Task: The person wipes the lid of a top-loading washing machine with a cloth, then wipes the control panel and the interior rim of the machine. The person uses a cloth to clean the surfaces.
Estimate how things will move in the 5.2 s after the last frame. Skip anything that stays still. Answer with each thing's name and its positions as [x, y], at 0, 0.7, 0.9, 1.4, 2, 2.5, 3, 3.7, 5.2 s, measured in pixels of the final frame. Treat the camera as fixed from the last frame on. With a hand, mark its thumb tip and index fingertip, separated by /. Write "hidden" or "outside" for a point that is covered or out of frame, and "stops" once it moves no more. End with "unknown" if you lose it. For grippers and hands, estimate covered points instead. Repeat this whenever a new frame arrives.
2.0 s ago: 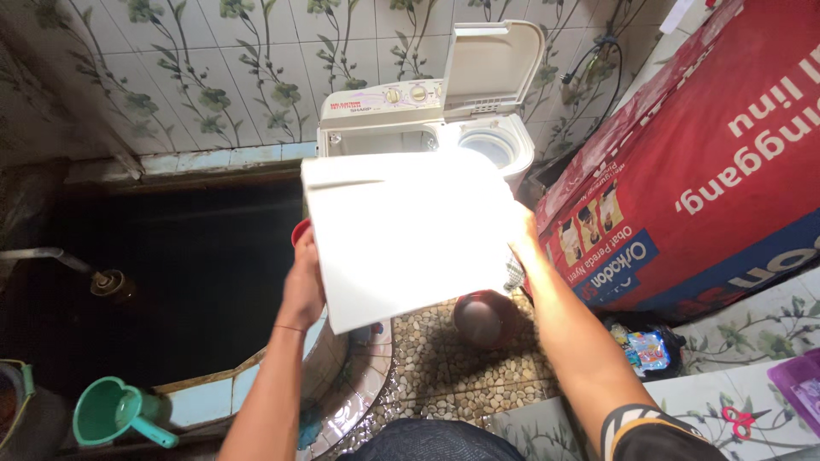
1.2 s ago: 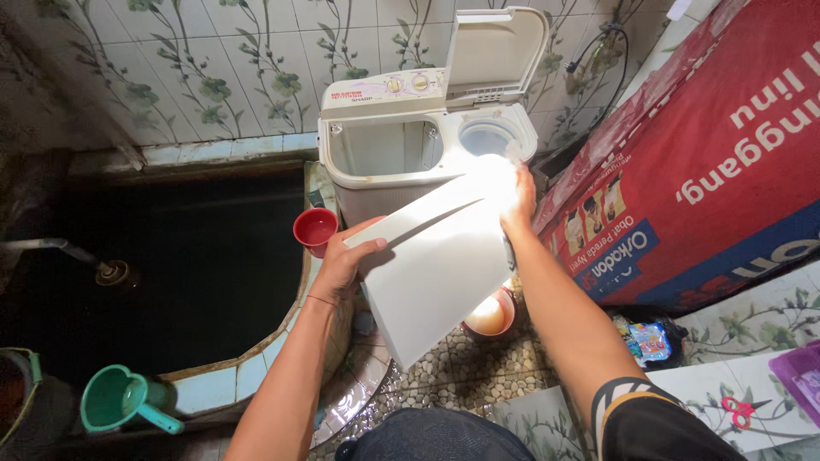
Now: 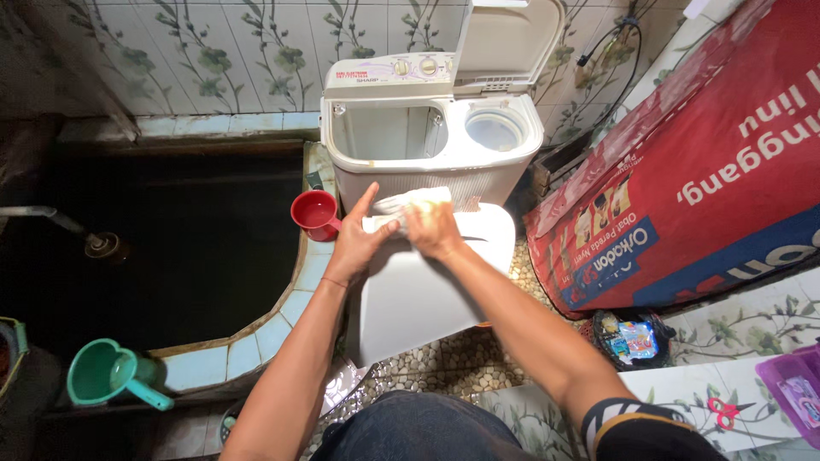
white washing machine lid: [423, 284] [415, 285] [412, 281] [402, 269] [388, 224] [368, 238] [404, 219] [410, 142] [401, 75]
checkered cloth: [413, 205] [454, 210] [458, 213] [462, 223] [350, 232] [442, 172] [461, 153] [484, 131] [462, 171]
left hand: [396, 224]/[375, 186] [388, 228]/[356, 183] [380, 229]/[363, 184] [350, 217]/[351, 194] [319, 206]/[325, 198] [301, 229]/[314, 209] [337, 203]/[340, 183] [346, 169]/[337, 149] [412, 136]/[400, 134]
right hand: [409, 209]/[410, 213] [432, 214]/[424, 210] [441, 219]/[442, 218] [469, 178]/[468, 174] [321, 259]/[325, 245] [422, 159]/[420, 149] [450, 135]/[444, 128] [460, 136]/[452, 126] [451, 176]/[464, 162]

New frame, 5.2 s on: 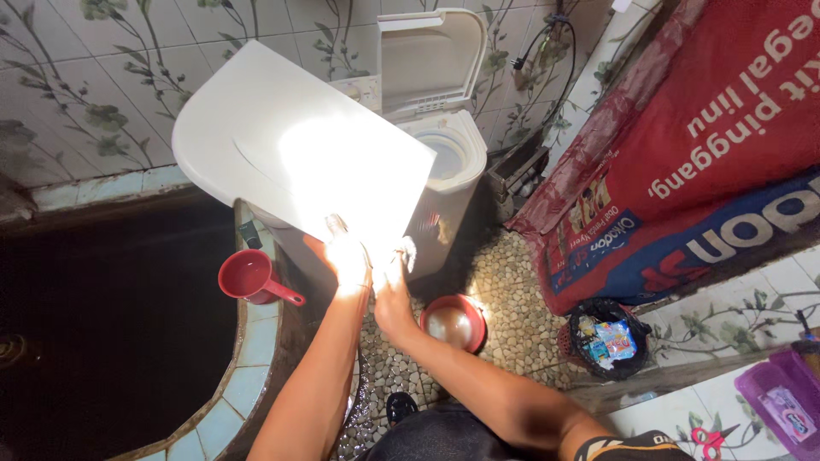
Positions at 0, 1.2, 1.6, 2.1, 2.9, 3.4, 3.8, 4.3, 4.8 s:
white washing machine lid: [305, 151] [356, 267] [351, 271] [355, 255] [354, 260] [333, 229] [350, 235] [304, 243] [339, 257]
checkered cloth: [397, 254] [384, 149] [356, 152] [296, 210] [292, 165] [350, 265] [349, 243] [351, 214] [303, 206]
left hand: [332, 220]/[319, 215] [318, 323]/[312, 314] [311, 326]/[306, 313] [311, 297]/[305, 288] [295, 289]/[312, 290] [287, 258]/[312, 266] [302, 267]/[323, 266] [256, 286]/[276, 273] [312, 295]/[312, 293]
right hand: [384, 264]/[398, 240] [380, 165]/[369, 149] [344, 160]/[335, 155] [263, 265]/[267, 254] [304, 182]/[295, 165] [329, 298]/[319, 285] [351, 258]/[337, 239] [357, 230]/[350, 208] [289, 227]/[274, 191]

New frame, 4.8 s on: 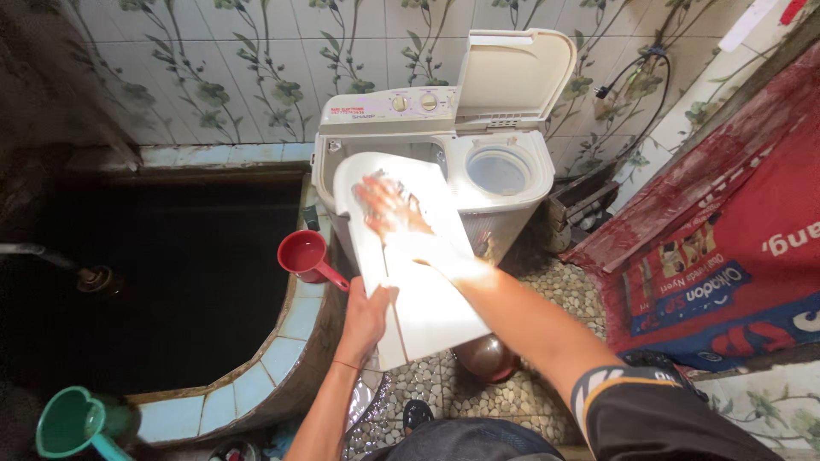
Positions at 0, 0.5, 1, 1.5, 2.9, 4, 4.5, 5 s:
white washing machine lid: [413, 256] [404, 264] [407, 255] [385, 219] [426, 274] [407, 263] [354, 209] [372, 162]
checkered cloth: [391, 202] [380, 228] [444, 169] [398, 249] [452, 201] [436, 163] [453, 270] [433, 263]
left hand: [383, 286]/[381, 284] [381, 292]/[374, 287] [369, 290]/[366, 276] [371, 271]/[364, 266] [371, 291]/[378, 281] [361, 296]/[360, 280] [326, 240]/[329, 230] [383, 227]/[369, 226]
right hand: [375, 219]/[368, 185] [348, 250]/[333, 229] [405, 191]/[399, 165] [384, 270]/[373, 238] [396, 217]/[392, 205] [410, 169]/[404, 167] [438, 241]/[432, 237] [447, 241]/[435, 222]

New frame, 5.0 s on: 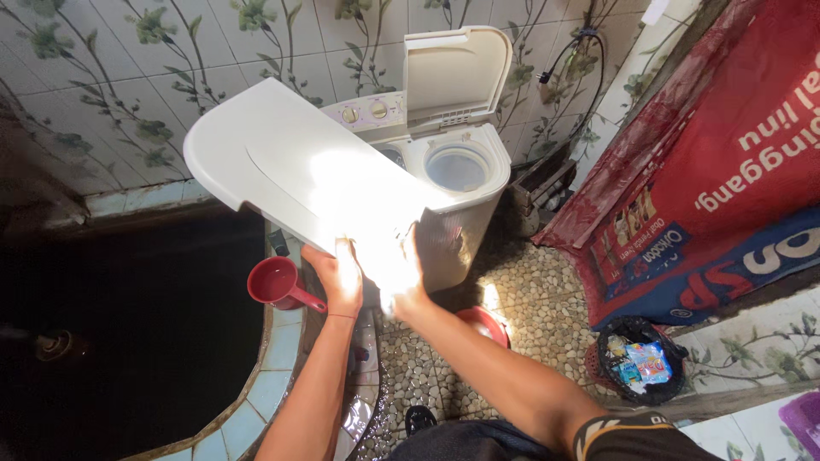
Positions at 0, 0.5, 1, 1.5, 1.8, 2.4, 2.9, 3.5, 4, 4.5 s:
white washing machine lid: [314, 173] [348, 218] [368, 241] [343, 259] [344, 253] [340, 228] [345, 249] [336, 259] [284, 222] [296, 214]
checkered cloth: [395, 262] [373, 248] [317, 231] [336, 242] [329, 221] [385, 193] [416, 196] [395, 195] [399, 210] [439, 236]
left hand: [337, 236]/[324, 237] [343, 255]/[334, 244] [333, 269]/[333, 254] [349, 268]/[330, 245] [371, 271]/[371, 262] [415, 291]/[410, 287] [270, 264]/[284, 260] [285, 282]/[292, 279] [238, 259]/[253, 262] [255, 247]/[260, 252]
right hand: [404, 238]/[390, 222] [374, 273]/[357, 251] [333, 251]/[313, 232] [359, 249]/[331, 240] [321, 240]/[312, 211] [368, 205]/[364, 200] [417, 188]/[413, 193] [387, 193]/[390, 182] [397, 200]/[391, 195] [433, 219]/[437, 205]

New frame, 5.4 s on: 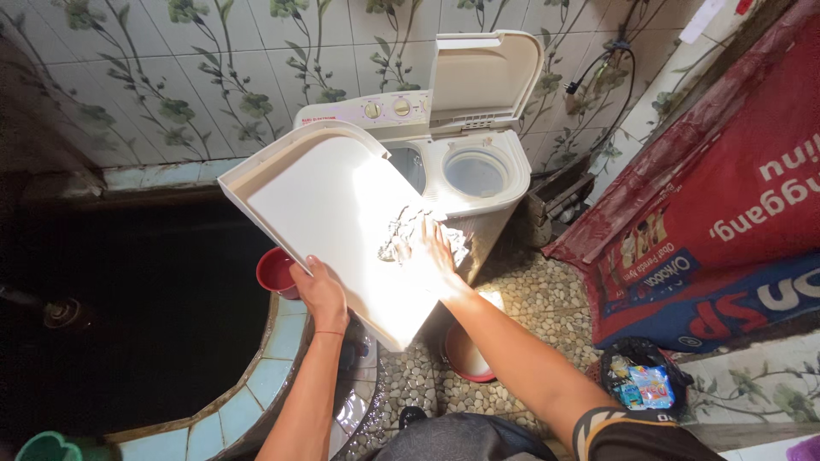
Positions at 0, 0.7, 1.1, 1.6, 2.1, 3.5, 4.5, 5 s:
white washing machine lid: [343, 228] [410, 265] [364, 239] [396, 266] [373, 231] [337, 160] [325, 186] [317, 190]
checkered cloth: [420, 238] [350, 197] [362, 265] [368, 199] [330, 232] [389, 233] [381, 269] [389, 223]
left hand: [310, 258]/[316, 259] [353, 263]/[356, 274] [309, 236]/[318, 247] [342, 262]/[347, 271] [311, 243]/[325, 245] [282, 171]/[286, 175] [263, 190]/[273, 201] [259, 206]/[276, 221]
right hand: [400, 250]/[419, 212] [334, 220]/[335, 200] [359, 301]/[351, 280] [353, 215]/[371, 181] [328, 255]/[322, 232] [389, 258]/[390, 229] [398, 282]/[391, 273] [401, 219]/[395, 207]

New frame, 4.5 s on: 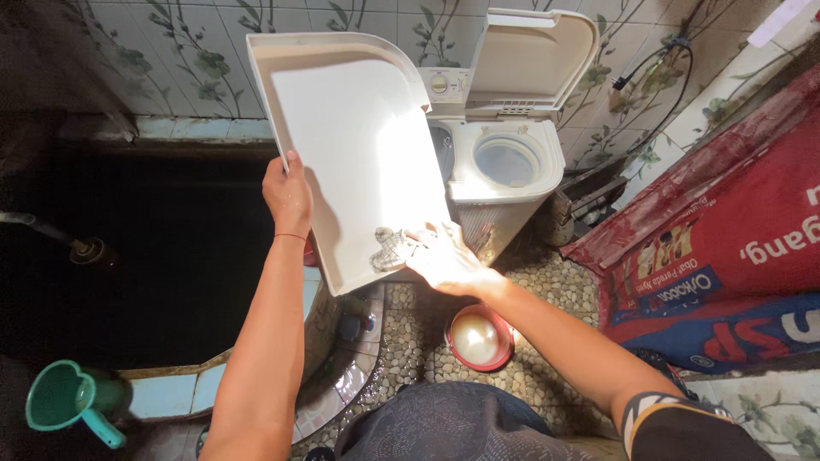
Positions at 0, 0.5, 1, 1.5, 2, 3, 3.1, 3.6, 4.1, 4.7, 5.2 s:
white washing machine lid: [352, 156] [344, 160] [338, 182] [350, 179] [415, 240] [411, 254] [398, 258] [383, 261] [393, 263] [404, 200] [364, 147]
checkered cloth: [400, 246] [411, 201] [423, 231] [429, 228] [416, 155] [380, 163] [376, 156] [370, 146] [391, 155] [362, 215] [411, 253]
left hand: [291, 153]/[299, 166] [284, 169]/[299, 187] [283, 187]/[295, 201] [311, 190]/[311, 203] [368, 223]/[360, 230] [384, 240]/[363, 240] [385, 246]/[359, 245] [383, 262]/[361, 249] [395, 255]/[383, 238] [326, 154]/[322, 166] [291, 147]/[290, 154]
right hand: [415, 261]/[409, 251] [425, 199]/[420, 186] [427, 238]/[426, 220] [433, 225]/[432, 214] [409, 160]/[413, 145] [393, 142]/[386, 141] [395, 137]/[382, 138] [365, 154]/[366, 165] [383, 167]/[380, 164] [369, 230]/[367, 218] [413, 263]/[401, 250]

